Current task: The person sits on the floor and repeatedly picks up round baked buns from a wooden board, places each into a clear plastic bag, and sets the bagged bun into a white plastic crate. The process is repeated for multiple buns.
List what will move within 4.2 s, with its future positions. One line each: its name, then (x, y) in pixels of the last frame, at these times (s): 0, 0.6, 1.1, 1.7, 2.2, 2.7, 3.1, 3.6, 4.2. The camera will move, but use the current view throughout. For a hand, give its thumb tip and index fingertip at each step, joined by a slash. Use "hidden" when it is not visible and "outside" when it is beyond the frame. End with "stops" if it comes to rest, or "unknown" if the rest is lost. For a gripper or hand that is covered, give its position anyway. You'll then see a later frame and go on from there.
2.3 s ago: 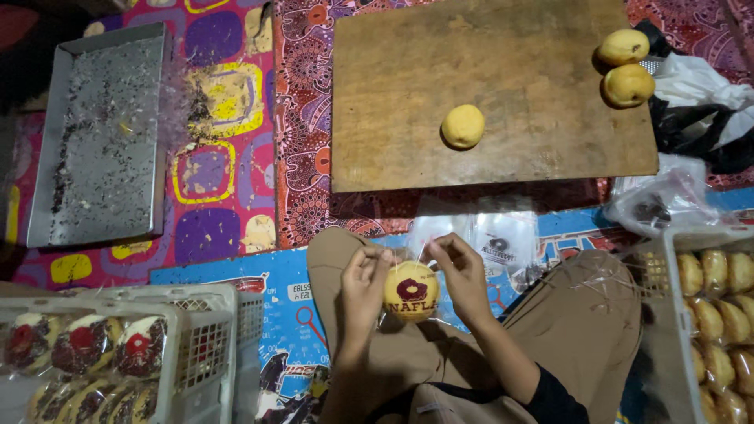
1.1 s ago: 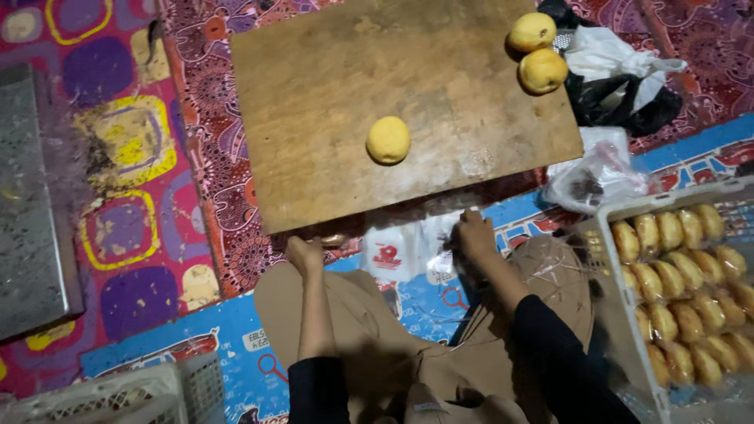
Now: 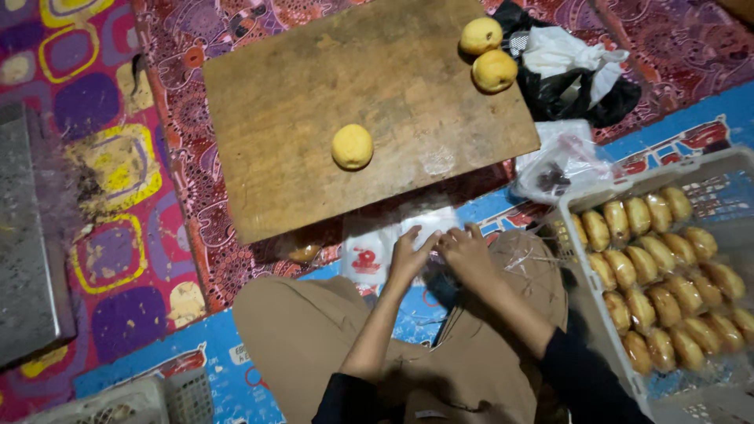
round golden bun: (494, 71) (494, 71) (493, 68) (352, 230) (397, 296) (406, 349) (371, 312) (334, 271) (311, 308)
clear printed plastic bag: (434, 241) (439, 211) (327, 208) (338, 234) (386, 320) (394, 382) (358, 330) (316, 283) (299, 310)
left hand: (434, 236)/(422, 227) (416, 216)/(410, 182) (300, 213)/(316, 199) (321, 230)/(327, 195) (350, 261)/(355, 236) (400, 315)/(405, 310) (346, 300)/(361, 288) (310, 318)/(276, 290) (270, 288)/(275, 288)
right hand: (450, 252)/(444, 244) (439, 250)/(439, 203) (477, 83)/(511, 66) (360, 263)/(369, 209) (388, 283)/(386, 277) (396, 327)/(384, 312) (459, 224)/(456, 216) (326, 303)/(334, 240) (333, 260)/(329, 266)

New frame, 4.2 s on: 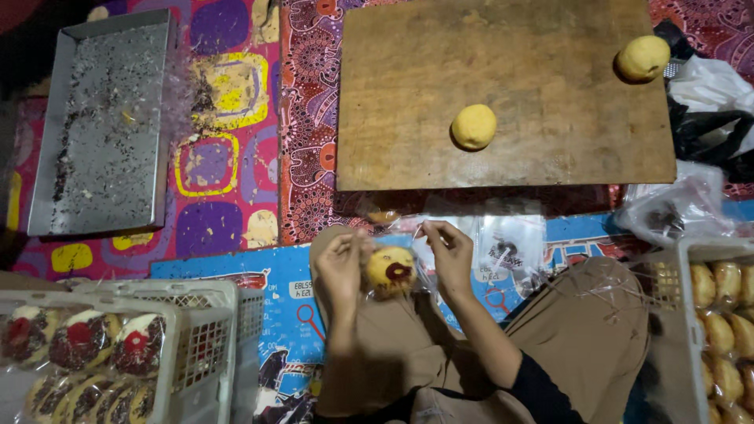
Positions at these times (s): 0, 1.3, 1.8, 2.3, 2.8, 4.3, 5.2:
round golden bun: (643, 58) (643, 58) (643, 58) (640, 64) (479, 215) (453, 310) (405, 301)
clear printed plastic bag: (510, 245) (506, 251) (541, 229) (389, 201) (445, 206) (441, 305) (404, 298)
left hand: (359, 237)/(361, 240) (502, 260)/(484, 239) (537, 209)/(522, 172) (378, 176)/(388, 174) (431, 189)/(448, 169) (433, 297)/(443, 293) (371, 270)/(381, 268)
right hand: (427, 231)/(419, 235) (531, 278)/(523, 263) (539, 246)/(569, 194) (612, 78)/(656, 71) (474, 243)/(505, 198) (590, 245)/(592, 237) (427, 270)/(404, 266)

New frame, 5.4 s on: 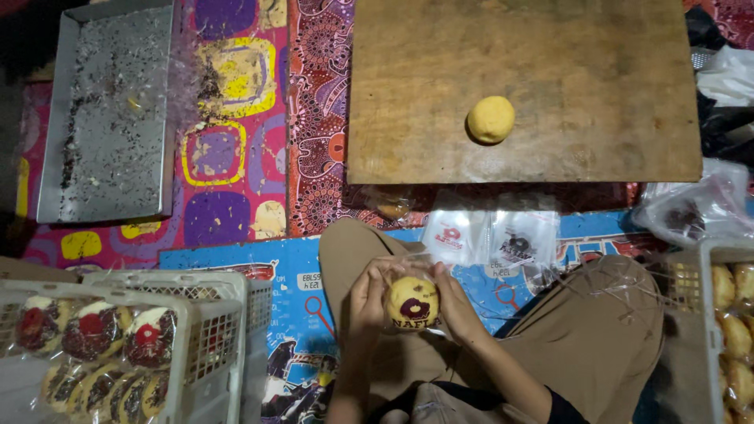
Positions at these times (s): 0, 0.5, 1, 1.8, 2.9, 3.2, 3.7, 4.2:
round bun in clear printed bag: (392, 210) (392, 210) (392, 210) (393, 210) outside outside outside outside
round golden bun: hidden hidden hidden hidden (632, 416) outside hidden hidden
round golden bun: (412, 303) (400, 298) (358, 251) hidden outside outside hidden hidden
clear printed plastic bag: hidden hidden hidden hidden (632, 416) outside hidden hidden
clear printed plastic bag: (412, 299) (403, 294) (362, 254) hidden (657, 397) outside hidden hidden
left hand: (378, 268)/(399, 264) (368, 269)/(370, 275) (337, 262)/(334, 266) (382, 187)/(372, 180) outside/(646, 385) outside/(727, 385) (505, 287)/(505, 264) (383, 253)/(379, 243)
right hand: (442, 263)/(409, 267) (431, 256)/(423, 261) (393, 251)/(391, 254) (407, 172)/(423, 178) outside/(642, 402) outside outside (565, 230)/(594, 204)

